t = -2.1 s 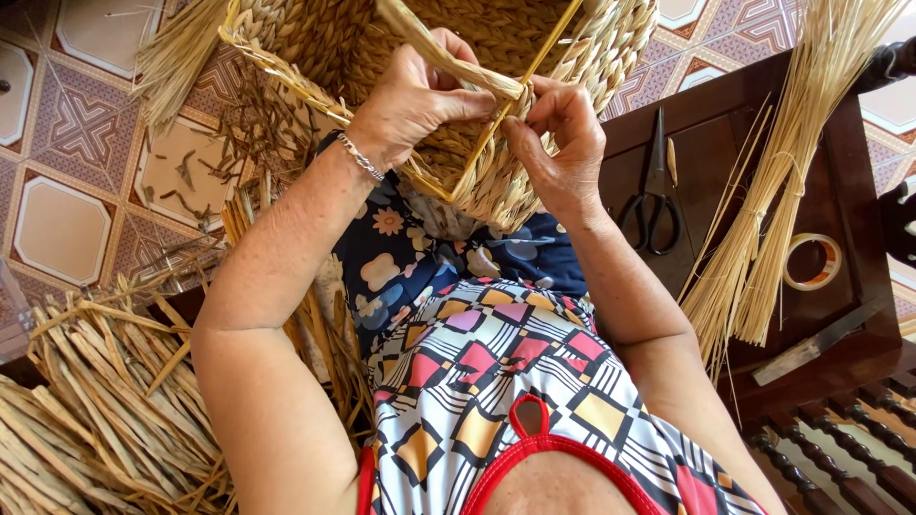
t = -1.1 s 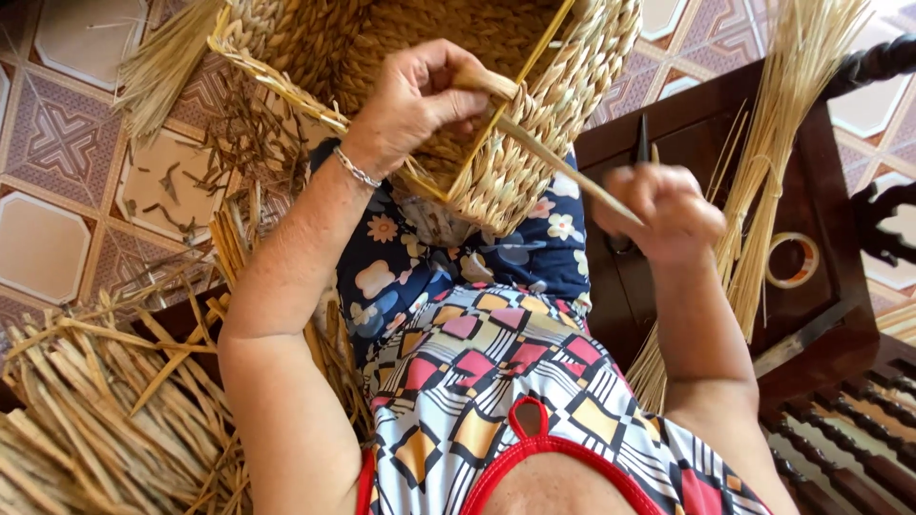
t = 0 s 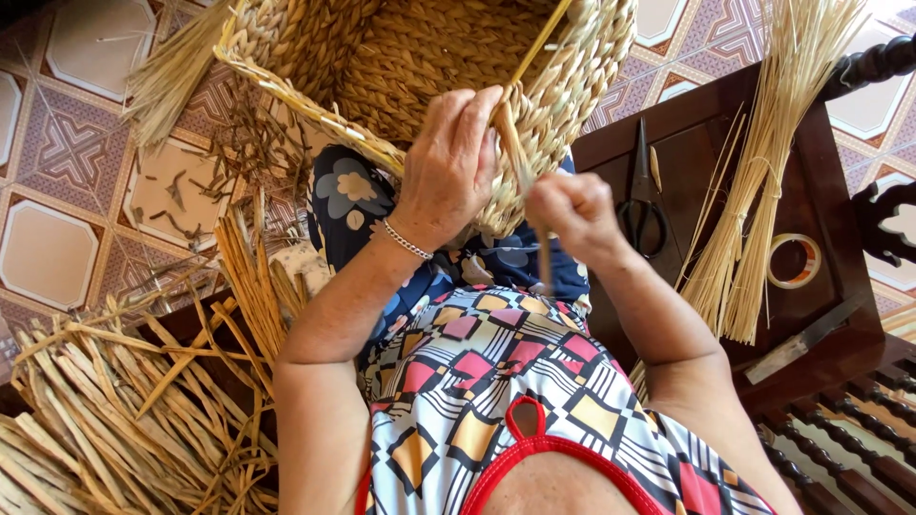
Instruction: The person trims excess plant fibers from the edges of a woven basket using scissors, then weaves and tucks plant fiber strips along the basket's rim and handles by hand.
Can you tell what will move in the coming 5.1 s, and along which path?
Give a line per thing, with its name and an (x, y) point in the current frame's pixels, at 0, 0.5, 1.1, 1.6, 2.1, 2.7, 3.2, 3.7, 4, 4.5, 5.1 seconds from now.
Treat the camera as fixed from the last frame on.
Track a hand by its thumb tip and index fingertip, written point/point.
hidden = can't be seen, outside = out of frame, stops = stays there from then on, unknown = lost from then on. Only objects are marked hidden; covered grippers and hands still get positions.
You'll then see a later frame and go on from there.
flat dried fiber strip: (527, 186) (428, 193) (367, 107) (408, 59) (410, 55) (438, 84) (454, 80) (478, 100) (546, 186) (518, 213) (499, 223)
left hand: (491, 127)/(491, 92) (487, 119)/(489, 104) (489, 111)/(490, 106) outside outside/(299, 6) (476, 104)/(469, 86) (498, 119)/(483, 98) (469, 98)/(474, 76) (474, 121)/(482, 107) (500, 151)/(476, 101) (485, 132)/(475, 141)
right hand: (538, 183)/(538, 216) (507, 110)/(518, 100) (512, 122)/(529, 116) (492, 99)/(510, 84) (511, 129)/(502, 119) (507, 143)/(492, 131) (503, 137)/(509, 128) (519, 151)/(528, 155) (624, 246)/(630, 253) (538, 168)/(518, 189) (486, 194)/(504, 212)

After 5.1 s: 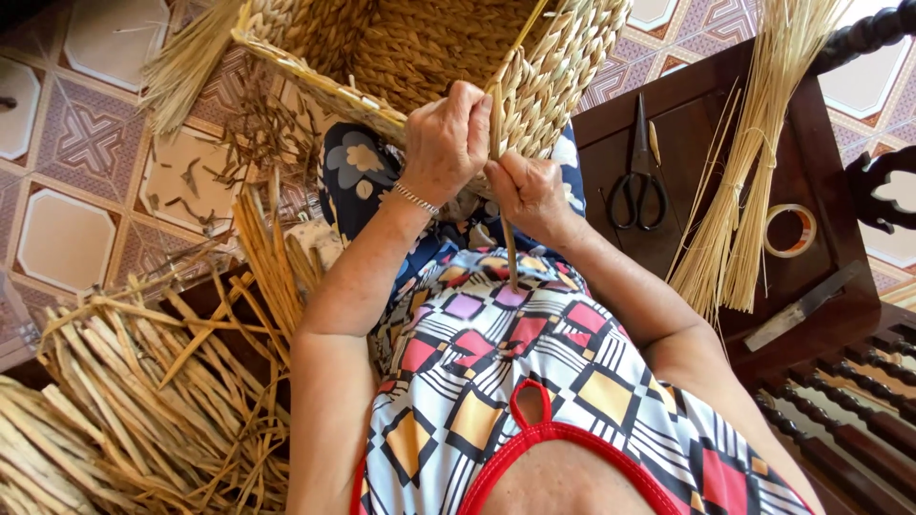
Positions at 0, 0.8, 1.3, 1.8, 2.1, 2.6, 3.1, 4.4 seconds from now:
rectangular woven basket: (432, 50) (461, 62) (478, 65) (477, 67) (477, 66) (473, 72) (480, 71) (473, 66)
flat dried fiber strip: (502, 193) (512, 168) (516, 111) (521, 119) (517, 116) (518, 121) (525, 155) (532, 150)
left hand: (487, 96)/(477, 106) (472, 116)/(467, 120) (460, 111)/(469, 98) (472, 125)/(481, 112) (476, 126)/(486, 115) (474, 123)/(479, 118) (479, 121)/(484, 111) (467, 111)/(470, 107)
right hand: (489, 164)/(507, 183) (506, 133)/(491, 113) (528, 129)/(488, 113) (525, 139)/(488, 126) (525, 139)/(489, 126) (518, 140)/(492, 127) (492, 147)/(501, 125) (527, 121)/(535, 104)

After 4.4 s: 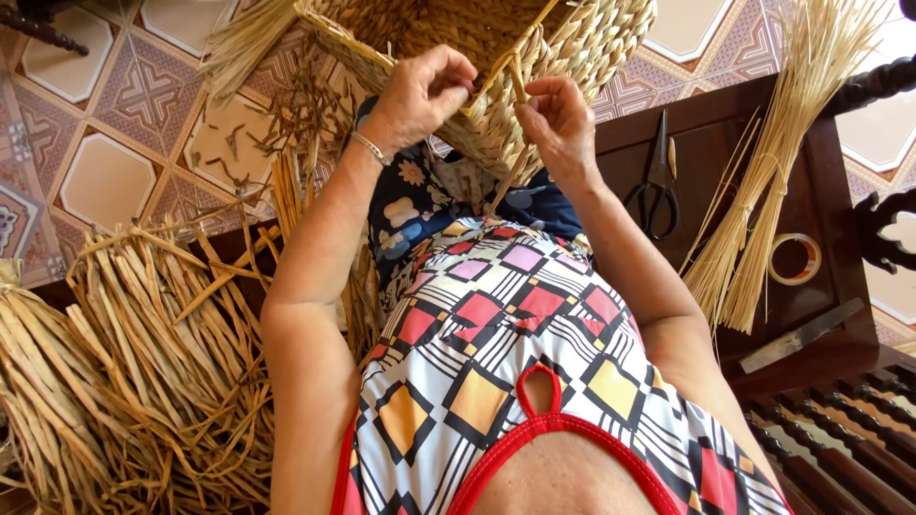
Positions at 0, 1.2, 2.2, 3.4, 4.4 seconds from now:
rectangular woven basket: (475, 43) (475, 35) (473, 25) outside (468, 16)
flat dried fiber strip: (522, 136) (508, 136) (506, 133) (499, 137) (434, 4)
left hand: (464, 86)/(468, 83) (475, 88)/(477, 84) (469, 85)/(472, 86) (512, 91)/(510, 52) outside
right hand: (520, 106)/(531, 90) (493, 95)/(523, 92) (498, 91)/(525, 90) (529, 119)/(528, 125) (514, 84)/(492, 71)

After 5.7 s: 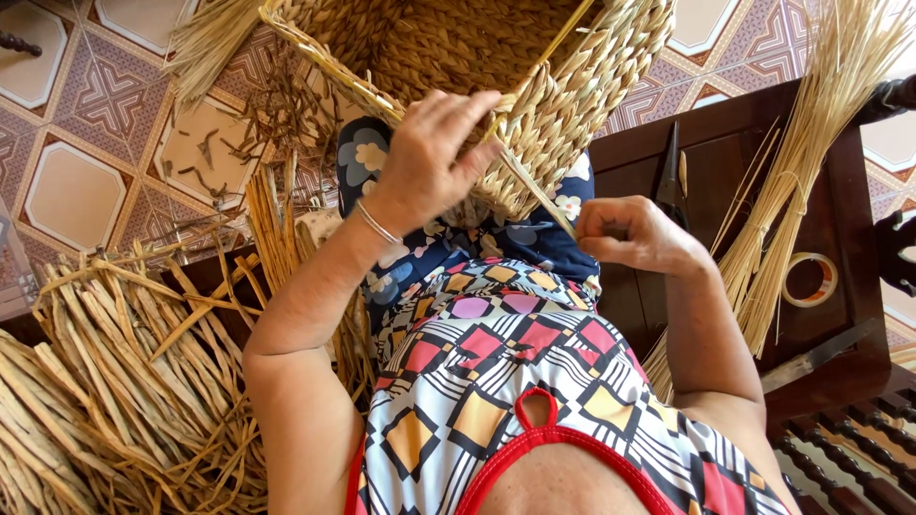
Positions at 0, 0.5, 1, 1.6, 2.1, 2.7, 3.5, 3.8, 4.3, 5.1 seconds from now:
flat dried fiber strip: (535, 189) (549, 165) (518, 206) (400, 64) (442, 121) (451, 76) (466, 84) (474, 90) (550, 161) (533, 187)
left hand: (501, 142)/(501, 101) (496, 133)/(489, 95) (509, 147)/(506, 109) (377, 24)/outside (431, 172)/(456, 131) (384, 25)/(386, 23) (483, 99)/(475, 79) (499, 113)/(489, 98) (486, 125)/(500, 96) (494, 140)/(501, 109)
right hand: (586, 244)/(600, 246) (542, 155)/(552, 179) (511, 207)/(532, 224) (507, 100)/(506, 95) (486, 124)/(487, 100) (503, 136)/(503, 116) (506, 124)/(511, 113) (502, 128)/(510, 111) (614, 188)/(605, 195) (534, 179)/(531, 202)

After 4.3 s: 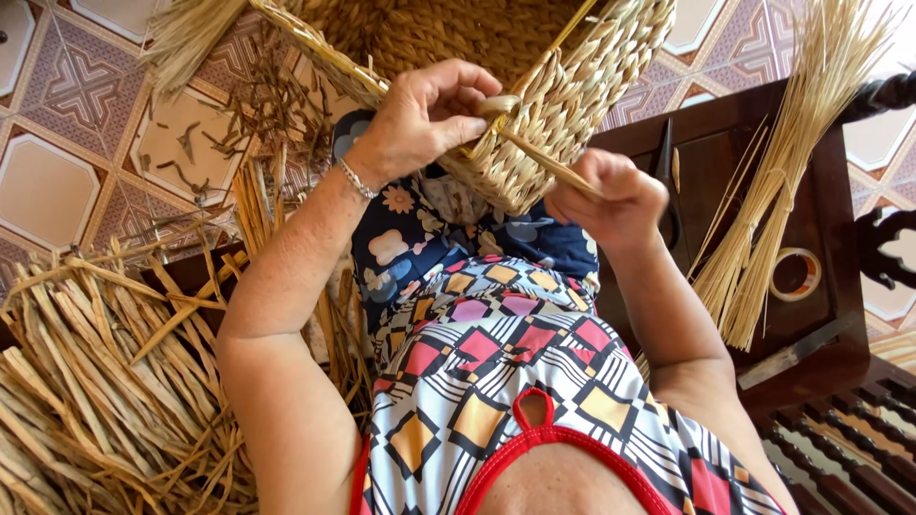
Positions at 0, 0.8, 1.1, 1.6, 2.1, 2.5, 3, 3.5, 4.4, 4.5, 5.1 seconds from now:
flat dried fiber strip: (544, 160) (527, 186) (508, 207) (396, 81) (432, 78) (455, 104) (463, 103) stops
left hand: (481, 124)/(494, 95) (488, 139)/(495, 108) (488, 145)/(488, 94) (388, 62)/(310, 9) (395, 39)/(387, 23) (468, 112)/(475, 98) (487, 126)/(482, 92) (489, 126)/(495, 88) (482, 129)/(483, 113) (477, 128)/(485, 113) (481, 130)/(498, 97)
right hand: (607, 187)/(599, 194) (528, 178)/(525, 201) (501, 193)/(510, 210) (505, 131)/(501, 126) (507, 148)/(479, 132) (505, 146)/(489, 126) (510, 149)/(496, 123) (504, 132)/(502, 122) (492, 142)/(498, 129) (502, 134)/(507, 130) (497, 145)/(500, 126)

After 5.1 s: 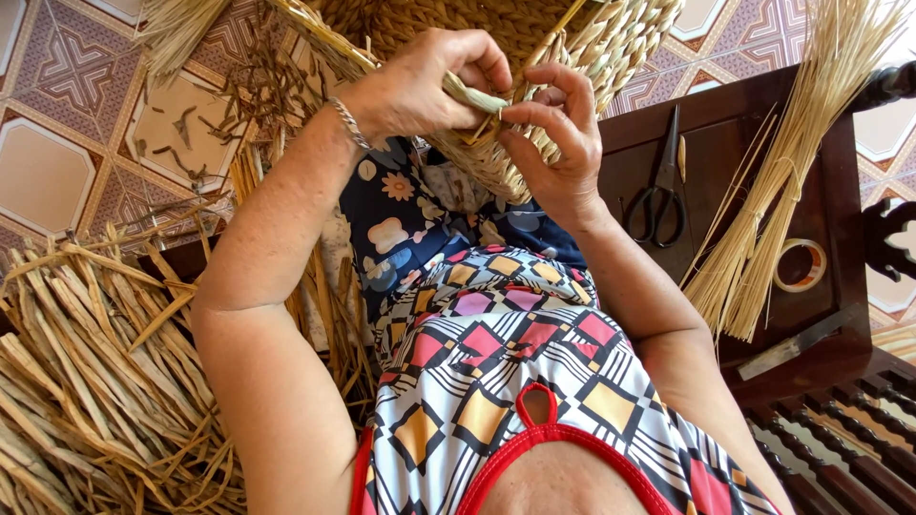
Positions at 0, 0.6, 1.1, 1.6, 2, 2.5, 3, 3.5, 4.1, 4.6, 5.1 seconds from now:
rectangular woven basket: (475, 49) (472, 49) (470, 47) (470, 45) (473, 51) (477, 54) (481, 53) (485, 59) (479, 64) stops
flat dried fiber strip: (474, 97) (473, 96) (474, 87) (474, 88) (474, 92) (482, 97) (538, 173) (561, 172) (513, 204) (506, 205) (505, 208)
left hand: (487, 121)/(505, 86) (488, 122)/(501, 79) (486, 115)/(499, 76) (485, 117)/(497, 75) (474, 118)/(498, 73) (480, 107)/(484, 89) (541, 138)/(521, 99) (515, 163)/(508, 129) (507, 163)/(502, 131) (497, 165)/(505, 150) (499, 167)/(500, 150)
right hand: (503, 136)/(507, 117) (491, 133)/(507, 115) (494, 133)/(505, 119) (488, 135)/(503, 110) (481, 138)/(500, 120) (511, 144)/(527, 146) (564, 190)/(569, 196) (629, 194)/(611, 210) (576, 137)/(561, 138) (503, 133)/(507, 121) (503, 134)/(502, 131)

